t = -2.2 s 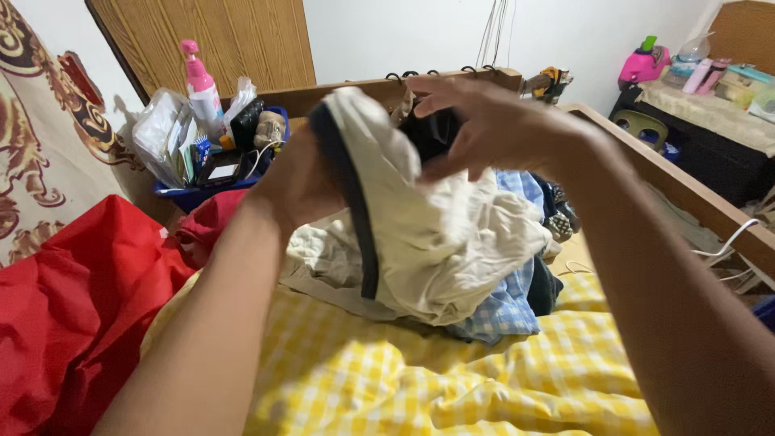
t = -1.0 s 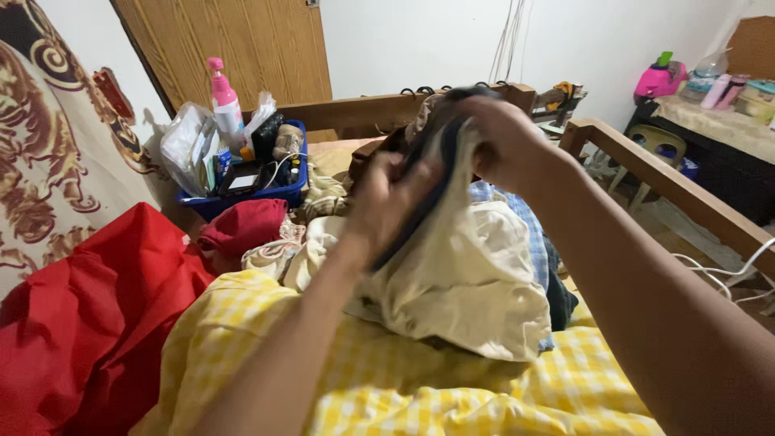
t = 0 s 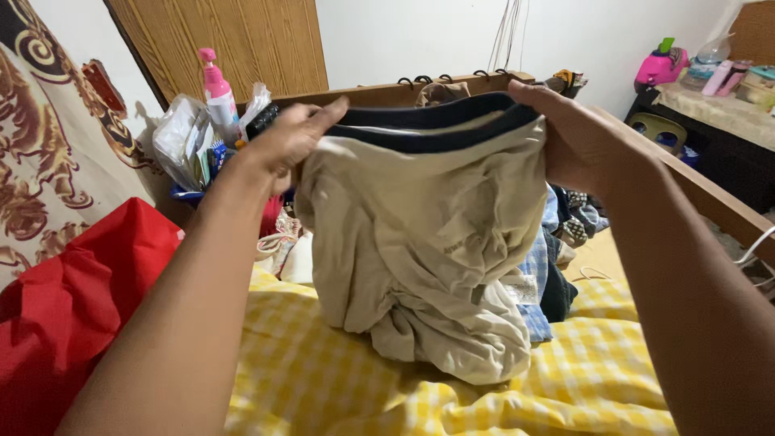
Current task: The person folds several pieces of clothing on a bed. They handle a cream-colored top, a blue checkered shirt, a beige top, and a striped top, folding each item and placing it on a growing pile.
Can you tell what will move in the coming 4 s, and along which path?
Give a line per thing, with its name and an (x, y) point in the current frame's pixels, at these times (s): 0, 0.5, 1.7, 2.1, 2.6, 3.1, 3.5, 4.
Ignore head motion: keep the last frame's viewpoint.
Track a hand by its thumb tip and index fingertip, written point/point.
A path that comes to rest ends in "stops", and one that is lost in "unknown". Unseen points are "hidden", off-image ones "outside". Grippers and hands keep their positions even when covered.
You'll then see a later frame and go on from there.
cream top with navy collar: (424, 236) (422, 226) (425, 251) (426, 247) (419, 235) (420, 235) (426, 241) (424, 253)
left hand: (347, 122)/(322, 114) (336, 98)/(318, 77) (344, 153)/(345, 138) (330, 148)/(334, 136) (285, 125)/(290, 138) (278, 128)/(283, 131) (290, 145)/(311, 137) (305, 161)/(329, 123)
right hand: (508, 101)/(495, 112) (517, 116)/(504, 132) (486, 151)/(488, 143) (488, 147)/(491, 137) (515, 136)/(511, 123) (513, 118)/(509, 120) (520, 143)/(503, 123) (497, 169)/(495, 170)

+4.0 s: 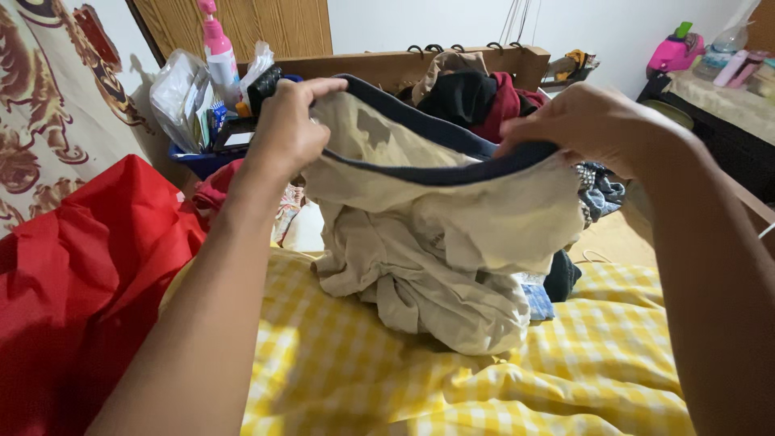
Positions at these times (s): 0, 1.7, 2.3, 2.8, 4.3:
cream top with navy collar: (430, 224) (426, 120) (413, 192) (438, 153) (426, 164)
left hand: (312, 122)/(340, 82) (307, 89)/(318, 106) (399, 135)/(410, 149) (328, 88)/(339, 100) (222, 52)/(243, 52)
right hand: (513, 140)/(510, 143) outside (512, 105)/(447, 136) outside (642, 78)/(624, 93)

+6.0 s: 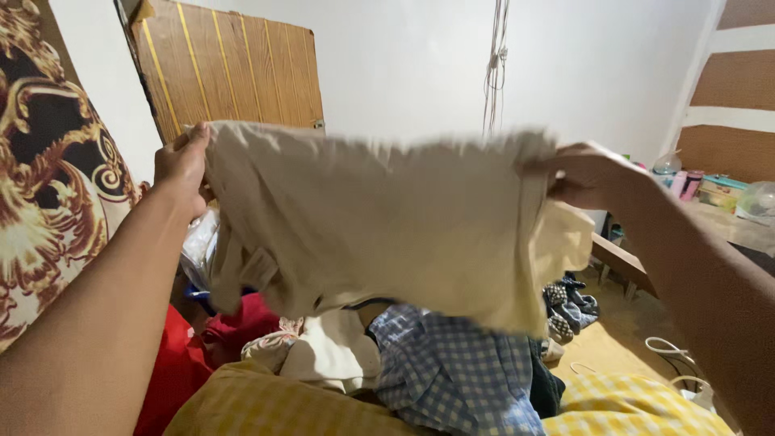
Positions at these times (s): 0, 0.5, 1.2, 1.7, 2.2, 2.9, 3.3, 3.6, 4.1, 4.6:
cream top with navy collar: (387, 224) (382, 201) (417, 386) (417, 406) (412, 421) (413, 411) (423, 405) (412, 342) (402, 317) (440, 369)
left hand: (201, 128)/(212, 136) (196, 115)/(196, 106) (289, 304)/(288, 289) (359, 309)/(348, 290) (423, 355)/(419, 342) (425, 321)/(427, 321) (365, 279)/(397, 286) (330, 261)/(363, 256) (332, 245)/(331, 234) (352, 404)/(367, 399)
right hand: (535, 147)/(529, 149) (562, 122)/(553, 124) (534, 295)/(529, 275) (472, 298)/(477, 265) (410, 311)/(407, 313) (427, 323)/(421, 319) (408, 307)/(399, 300) (453, 287)/(444, 281) (462, 271)/(472, 261) (541, 389)/(531, 383)

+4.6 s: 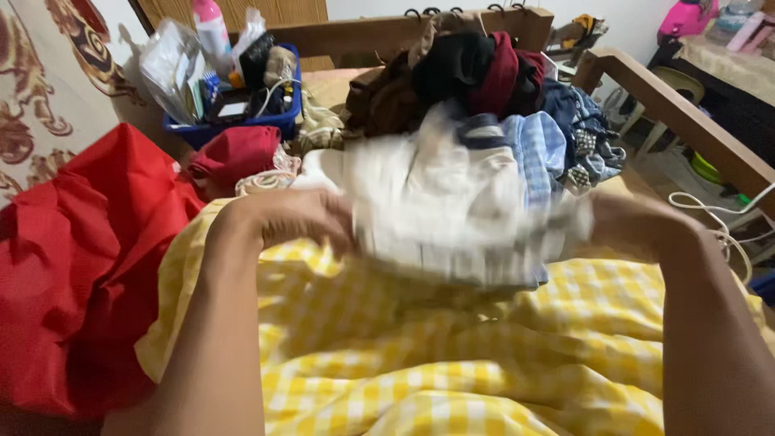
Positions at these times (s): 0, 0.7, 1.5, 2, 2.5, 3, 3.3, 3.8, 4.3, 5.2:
cream top with navy collar: (454, 206) (444, 236) (461, 224) (457, 220) (452, 223) (441, 232) (441, 227) (451, 244) (446, 241) (447, 223)
left hand: (359, 233)/(375, 230) (352, 208)/(346, 213) (364, 217)/(349, 202) (359, 209)/(360, 201) (377, 181)/(387, 194) (341, 155)/(348, 161) (332, 171)/(316, 168) (428, 211)/(437, 215) (397, 159)/(402, 153) (315, 181)/(312, 182)
right hand: (557, 231)/(546, 225) (479, 198)/(464, 184) (370, 234)/(377, 203) (398, 218)/(398, 219) (405, 206)/(394, 196) (478, 179)/(479, 163) (450, 164)/(444, 160) (416, 185)/(405, 192) (412, 191)/(410, 186) (335, 228)/(350, 226)

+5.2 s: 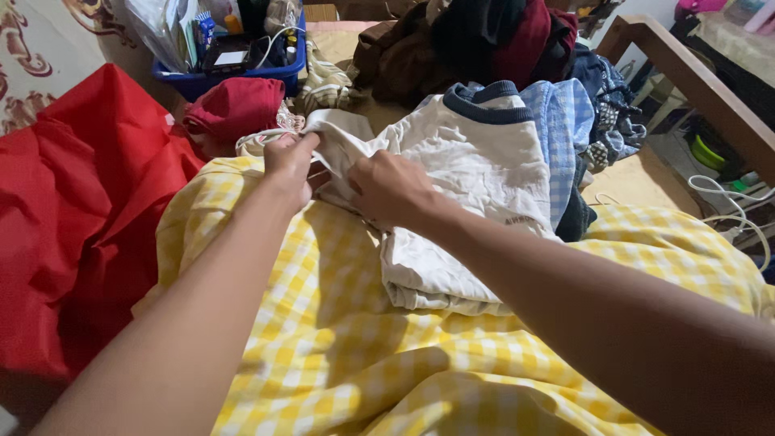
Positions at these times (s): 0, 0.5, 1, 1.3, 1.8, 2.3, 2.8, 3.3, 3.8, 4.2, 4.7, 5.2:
cream top with navy collar: (460, 194) (470, 196) (462, 193) (471, 197) (457, 191) (460, 206) (459, 209) (463, 201) (463, 205) (466, 179) (464, 164) (468, 147)
left hand: (319, 141)/(316, 143) (322, 137)/(313, 118) (293, 137)/(298, 135) (323, 131)/(308, 132) (421, 130)/(410, 145) (416, 192)/(377, 169) (374, 188)/(362, 185) (457, 220)/(448, 199) (395, 310)/(435, 271) (403, 161)/(405, 171) (402, 157)/(406, 155) (398, 136)/(407, 135)
right hand: (342, 192)/(357, 191) (327, 189)/(344, 188) (324, 217)/(323, 211) (335, 208)/(343, 188) (461, 186)/(459, 198) (450, 147)/(457, 142) (403, 186)/(396, 158) (434, 147)/(430, 142) (438, 179)/(437, 171) (488, 226)/(486, 208) (523, 144)/(522, 134) (527, 109)/(527, 101)

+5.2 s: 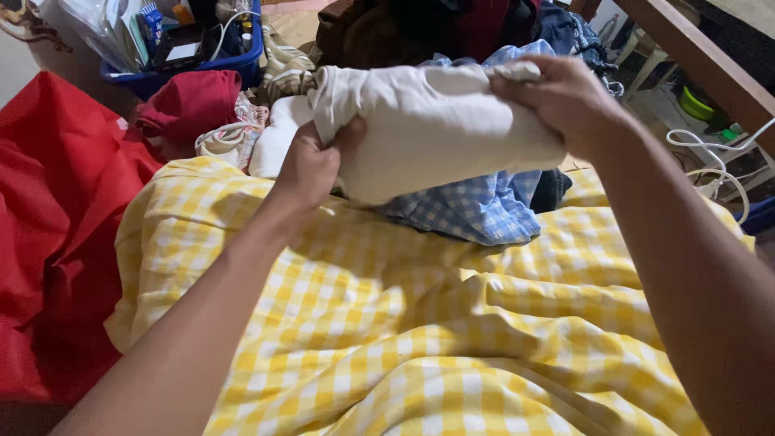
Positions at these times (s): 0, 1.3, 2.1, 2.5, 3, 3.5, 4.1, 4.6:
cream top with navy collar: (436, 127) (413, 120) (325, 121) (340, 124) (363, 97) (391, 105) (471, 113) (448, 65)
left hand: (361, 123)/(371, 120) (344, 107)/(356, 131) (269, 95)/(341, 64) (291, 109)/(358, 86) (344, 103)/(406, 103) (326, 85)/(384, 85) (382, 64)/(393, 55) outside
right hand: (494, 81)/(494, 72) (427, 82)/(470, 65) (300, 125)/(289, 104) (320, 117)/(321, 103) (399, 45)/(367, 71) (438, 109)/(451, 114) outside outside

